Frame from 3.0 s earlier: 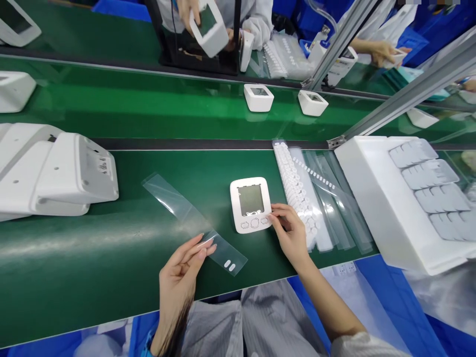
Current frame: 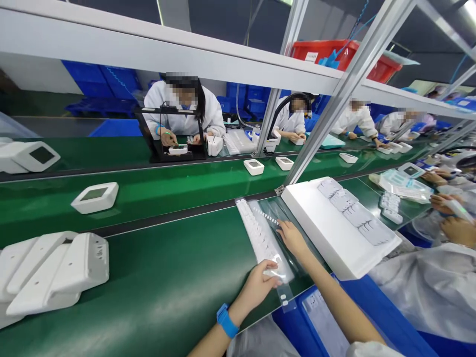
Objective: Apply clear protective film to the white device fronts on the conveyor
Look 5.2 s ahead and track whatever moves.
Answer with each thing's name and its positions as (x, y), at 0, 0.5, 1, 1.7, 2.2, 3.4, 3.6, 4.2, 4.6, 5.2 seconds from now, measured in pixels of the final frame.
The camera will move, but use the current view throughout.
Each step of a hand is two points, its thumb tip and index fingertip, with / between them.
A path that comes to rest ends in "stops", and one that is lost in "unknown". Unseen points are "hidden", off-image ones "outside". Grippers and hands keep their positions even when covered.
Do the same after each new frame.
clear film strip with two stickers: (277, 273) (288, 245) hidden hidden hidden hidden hidden hidden hidden hidden
clear film strip with a row of stickers: (271, 221) (298, 227) (223, 242) (171, 277) (154, 271) (156, 341) (159, 334) (172, 325) (186, 325) (184, 334)
white device with screen: (96, 197) (96, 197) (96, 197) (96, 197) (135, 190) (197, 264) (197, 264) (209, 263) (214, 261) (214, 261)
left hand: (281, 278)/(277, 267) (294, 261)/(288, 243) (223, 290)/(229, 290) (167, 328)/(168, 301) (156, 324)/(155, 302) outside/(145, 340) (145, 350)/(139, 326) (165, 319)/(176, 315) (181, 324)/(189, 310) (177, 320)/(185, 311)
right hand: (279, 229)/(274, 224) (308, 220)/(304, 218) (234, 264)/(226, 261) (159, 245)/(162, 247) (112, 197)/(132, 178) outside outside (201, 304)/(189, 298) (188, 308)/(179, 313) (183, 317)/(179, 323)

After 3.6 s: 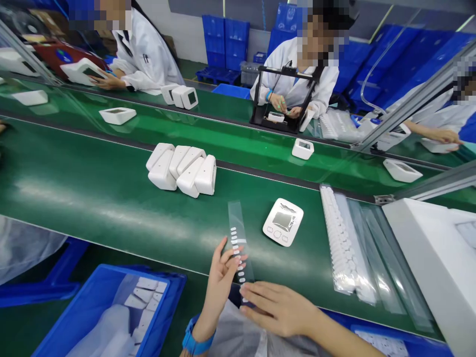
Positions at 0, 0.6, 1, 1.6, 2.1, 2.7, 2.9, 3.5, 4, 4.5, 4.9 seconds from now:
clear film strip with a row of stickers: (239, 253) (251, 254) (265, 262) (260, 267) (251, 255) stops
white device with screen: (283, 221) (289, 228) stops
left hand: (236, 256)/(227, 238) (255, 246)/(257, 248) (266, 258)/(270, 252) (258, 253)/(264, 251) (249, 245)/(251, 241) stops
right hand: (260, 312)/(244, 307) (278, 255)/(269, 243) (274, 250)/(270, 248) (267, 254)/(265, 256) (289, 244)/(289, 248) (283, 239)/(286, 247) (283, 239)/(285, 246) (288, 244)/(284, 245) stops

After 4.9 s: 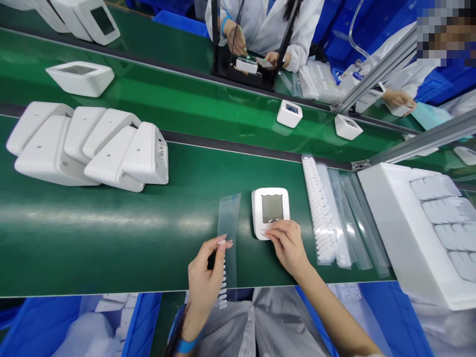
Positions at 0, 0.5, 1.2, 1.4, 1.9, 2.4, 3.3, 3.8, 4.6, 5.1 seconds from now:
right hand: (271, 232)/(266, 233) (270, 232)/(268, 233) (271, 233)/(268, 234) (271, 233)/(268, 234) (271, 236)/(272, 242) (263, 231)/(269, 236) (261, 232)/(269, 237) (263, 231)/(270, 238) (262, 232)/(270, 241) (272, 226)/(274, 232)

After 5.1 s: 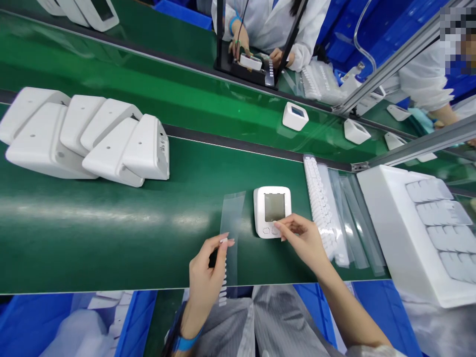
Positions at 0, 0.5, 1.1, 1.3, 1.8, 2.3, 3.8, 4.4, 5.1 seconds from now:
left hand: (224, 244)/(227, 236) (225, 243)/(227, 236) (225, 243)/(227, 237) (225, 243)/(227, 237) (224, 243)/(226, 237) (225, 242)/(226, 236) (263, 253)/(266, 232) (263, 253)/(267, 232) (228, 248)/(211, 225)
right hand: (275, 225)/(277, 231) (273, 234)/(268, 232) (275, 235)/(265, 231) (274, 236)/(264, 232) (274, 235)/(264, 232) (272, 237)/(264, 233) (279, 236)/(277, 230) (279, 235)/(279, 230) (269, 243)/(264, 231)

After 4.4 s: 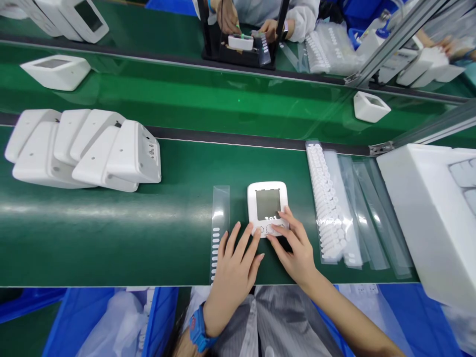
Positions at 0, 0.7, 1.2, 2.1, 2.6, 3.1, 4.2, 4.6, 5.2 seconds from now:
clear film strip with a row of stickers: (219, 241) (219, 241) (214, 253) (229, 284) (253, 272) (234, 259) stops
left hand: (256, 253)/(260, 232) (220, 248)/(199, 226) (201, 281)/(204, 260) (232, 293)/(244, 281) (243, 275)/(253, 265) (231, 254)/(236, 245) stops
right hand: (273, 234)/(271, 229) (263, 243)/(254, 231) (216, 280)/(207, 254) (237, 284)/(234, 290) (258, 275)/(256, 281) (282, 226)/(284, 232) stops

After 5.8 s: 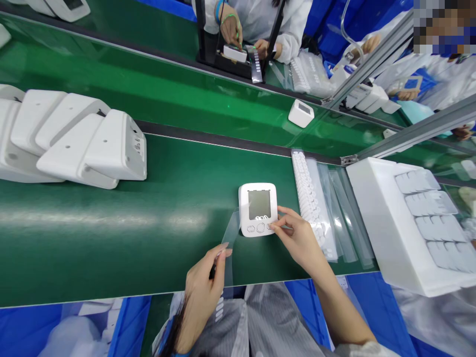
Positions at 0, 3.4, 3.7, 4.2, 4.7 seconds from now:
clear film strip with a row of stickers: (225, 259) (173, 206) (155, 240) (214, 249) (229, 241)
white device with screen: hidden outside (177, 70) (260, 203) (265, 202)
left hand: (222, 255)/(228, 246) (169, 217)/(179, 212) (154, 221)/(169, 222) (215, 242)/(219, 226) (233, 250)/(233, 247)
right hand: (270, 223)/(273, 232) outside (172, 51)/(181, 53) (244, 186)/(254, 179) (238, 239)/(233, 243)

